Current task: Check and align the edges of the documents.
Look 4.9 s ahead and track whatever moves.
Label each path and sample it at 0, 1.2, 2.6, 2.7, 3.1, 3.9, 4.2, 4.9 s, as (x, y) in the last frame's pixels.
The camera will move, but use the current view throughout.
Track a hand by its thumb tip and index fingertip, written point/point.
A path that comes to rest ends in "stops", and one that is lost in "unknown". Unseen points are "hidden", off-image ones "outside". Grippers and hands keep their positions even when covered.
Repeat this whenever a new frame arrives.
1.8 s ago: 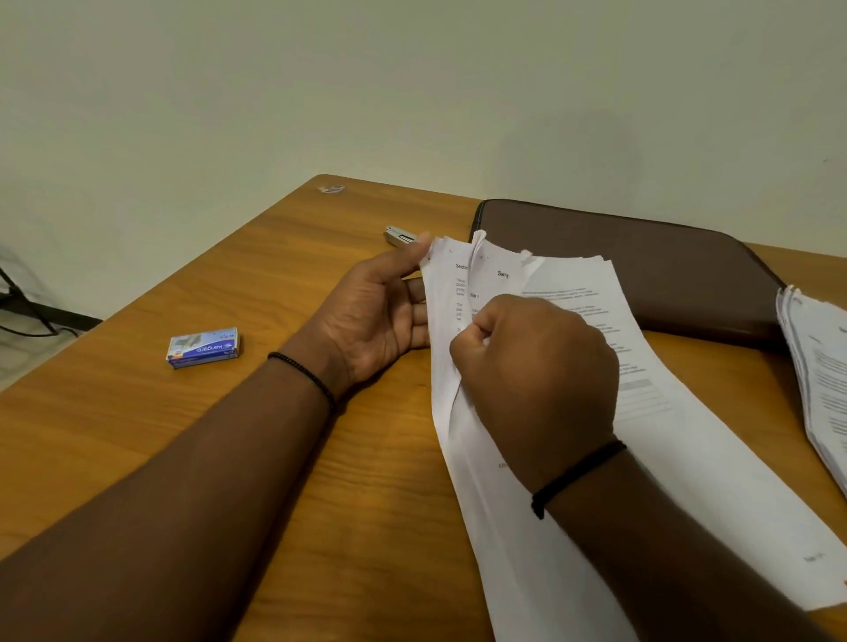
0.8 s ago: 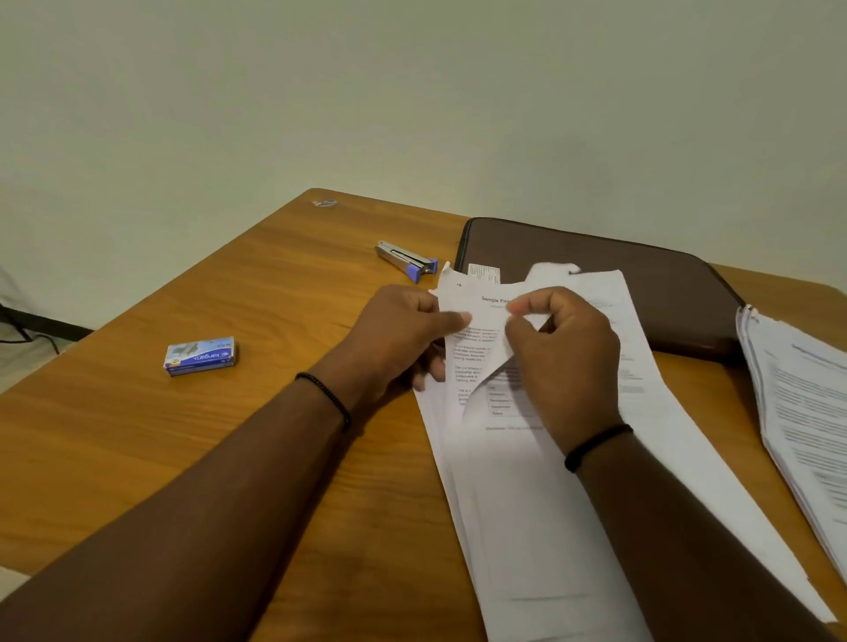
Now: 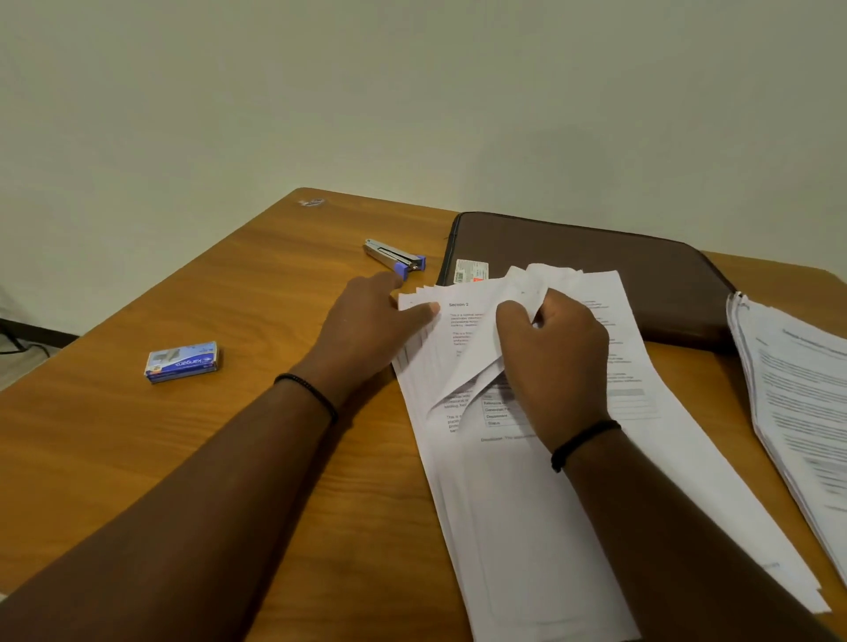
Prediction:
stack of printed pages: (549, 437) (544, 415) (552, 428) (549, 429) (539, 402) (530, 379) (568, 412) (619, 534)
set of printed financial statement sheets: hidden hidden hidden hidden hidden hidden (408, 212) outside
left hand: (434, 302)/(403, 274) (413, 272)/(433, 268) (461, 300)/(450, 314) (446, 305)/(442, 310) (425, 294)/(437, 286) (386, 251)/(395, 256) (284, 105)/(306, 149) unknown
right hand: (517, 300)/(513, 330) (501, 293)/(518, 320) (499, 315)/(509, 286) (478, 314)/(514, 270) (478, 317)/(485, 310) (453, 334)/(440, 327) (478, 381)/(454, 358) outside

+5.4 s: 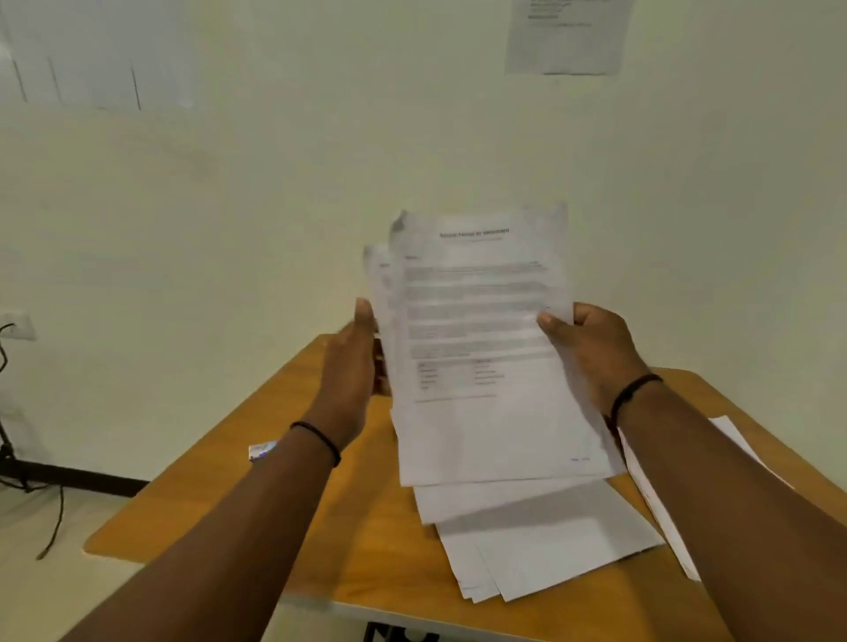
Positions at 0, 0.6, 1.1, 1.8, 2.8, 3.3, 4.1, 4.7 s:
stack of printed pages: (536, 543) (509, 500) (511, 486) (505, 481) (508, 461) (507, 458) (517, 460) (521, 460)
set of printed financial statement sheets: (483, 351) (525, 465) hidden hidden hidden hidden hidden hidden
left hand: (364, 300)/(401, 342) (446, 418)/(442, 416) (429, 379)/(473, 415) (419, 397)/(412, 404) (417, 395)/(425, 388) (423, 396)/(431, 387) (426, 403)/(432, 385) (421, 406)/(425, 383)
right hand: (538, 318)/(536, 323) (550, 438)/(564, 421) (474, 410)/(502, 396) (452, 438)/(442, 398) (437, 406)/(452, 399) (432, 401)/(450, 403) (452, 402)/(463, 408) (466, 402)/(479, 398)

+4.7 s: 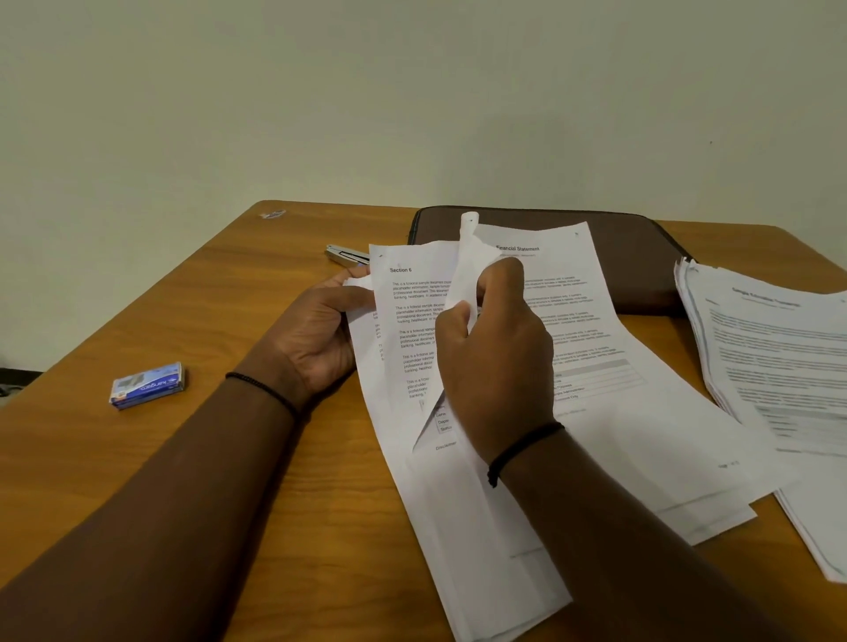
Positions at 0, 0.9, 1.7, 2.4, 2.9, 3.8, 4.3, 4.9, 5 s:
stack of printed pages: (549, 397) (529, 403) (535, 405) (535, 398) (538, 401) (538, 396) (546, 397) (554, 404) (556, 409)
left hand: (385, 303)/(391, 266) (377, 285)/(399, 272) (384, 289)/(403, 258) (378, 278)/(403, 254) (384, 276)/(410, 254) (381, 281)/(401, 261) (372, 279)/(381, 255) (385, 291)/(383, 316) (376, 285)/(370, 322)
right hand: (455, 296)/(476, 290) (458, 310)/(475, 302) (439, 315)/(432, 298) (432, 310)/(432, 296) (363, 323)/(433, 300) (448, 305)/(464, 247) (427, 320)/(424, 298) (395, 311)/(454, 243) (399, 317)/(459, 244)

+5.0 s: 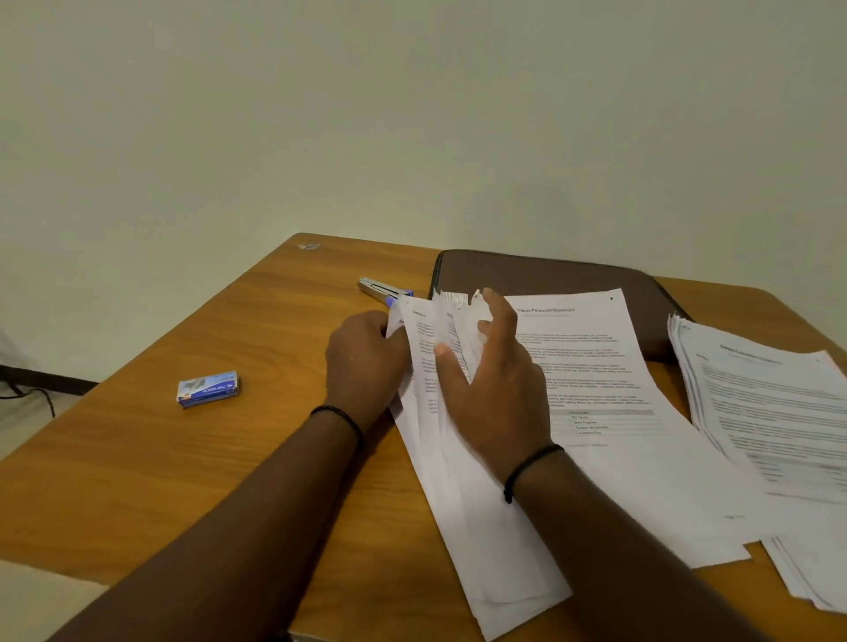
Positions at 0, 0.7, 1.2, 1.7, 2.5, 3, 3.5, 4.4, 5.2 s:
stack of printed pages: (562, 430) (573, 433) (520, 450) hidden hidden hidden hidden (480, 462) hidden
set of printed financial statement sheets: hidden (331, 311) hidden hidden hidden hidden (642, 348) (582, 431) (565, 438)
left hand: (410, 317)/(401, 349) (270, 192)/(274, 213) outside/(120, 52) outside/(317, 48) (269, 10)/outside (412, 209)/(413, 190) (391, 246)/(419, 302) (439, 373)/(441, 374) (336, 313)/(336, 299)
right hand: (432, 346)/(485, 289) (491, 378)/(494, 373) (522, 340)/(542, 273) (503, 135)/outside (530, 189)/(643, 140) (579, 256)/(593, 210) (642, 293)/(675, 267) (612, 394)/(609, 366) (598, 401)/(634, 372)

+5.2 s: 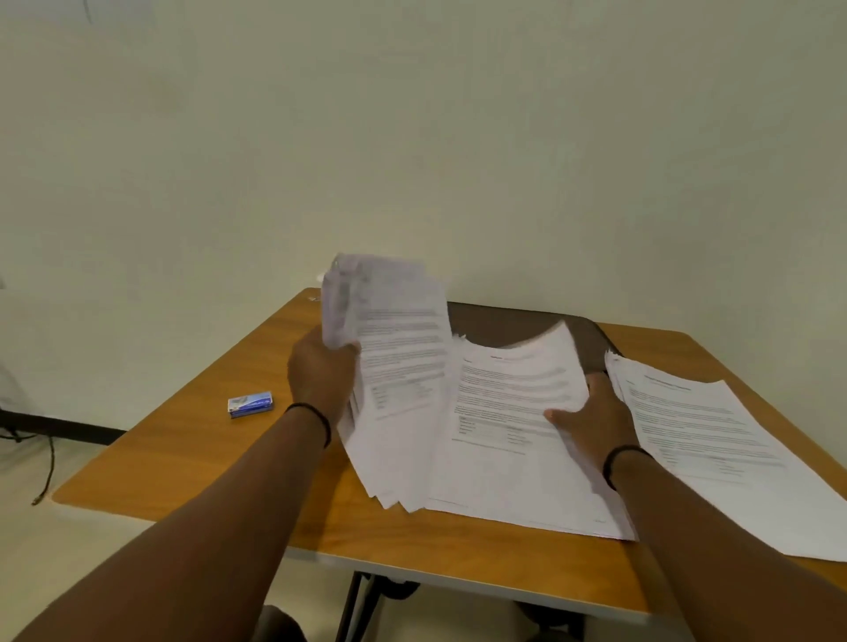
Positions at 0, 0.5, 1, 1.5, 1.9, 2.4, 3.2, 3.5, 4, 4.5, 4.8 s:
stack of printed pages: (390, 377) (119, 292) hidden hidden (243, 299) (287, 283) (464, 405) (460, 391) (471, 383) (466, 378) (459, 381)
set of printed financial statement sheets: (516, 430) (529, 389) stops
left hand: (354, 345)/(355, 335) (300, 259)/(301, 239) (322, 268)/(308, 242) (295, 224)/(290, 201) (315, 299)/(309, 278) (330, 290)/(338, 290) (397, 365)/(407, 361) (391, 360)/(411, 366) (387, 336)/(417, 356) (387, 343)/(415, 354) (391, 345)/(413, 350)
right hand: (544, 410)/(570, 389) (409, 264)/(459, 243) (410, 294)/(427, 269) (415, 243)/(430, 227) (391, 311)/(398, 297) (410, 319)/(413, 293) (410, 364)/(428, 360) (389, 396)/(409, 392) (409, 393)/(414, 402) (382, 395)/(411, 407) (424, 370)/(428, 346)

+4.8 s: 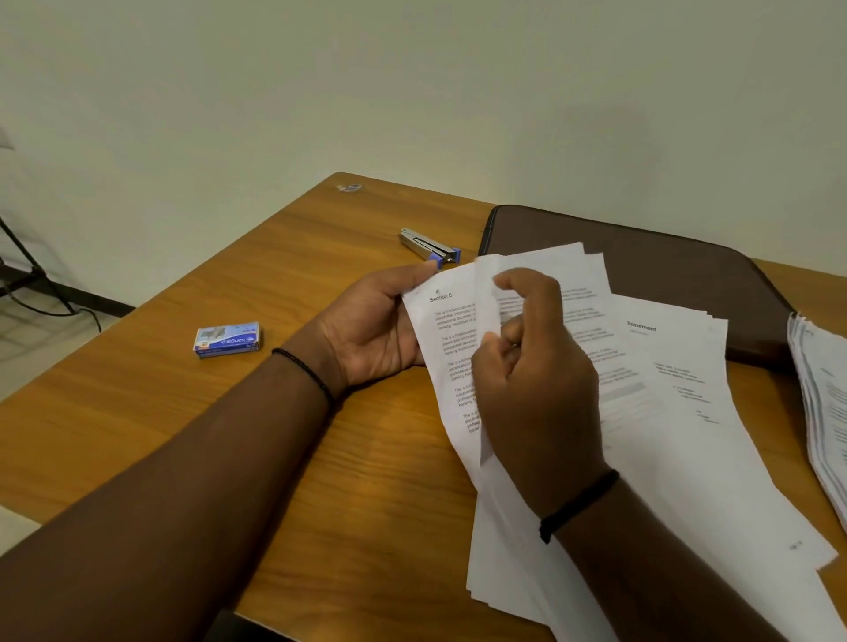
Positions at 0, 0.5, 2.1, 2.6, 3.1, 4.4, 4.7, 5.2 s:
right hand: (488, 324)/(500, 285) (464, 342)/(466, 326) (441, 341)/(462, 317) (458, 351)/(468, 318) (429, 340)/(457, 337) (419, 350)/(478, 314) (498, 322)/(500, 333) (512, 312)/(519, 279)

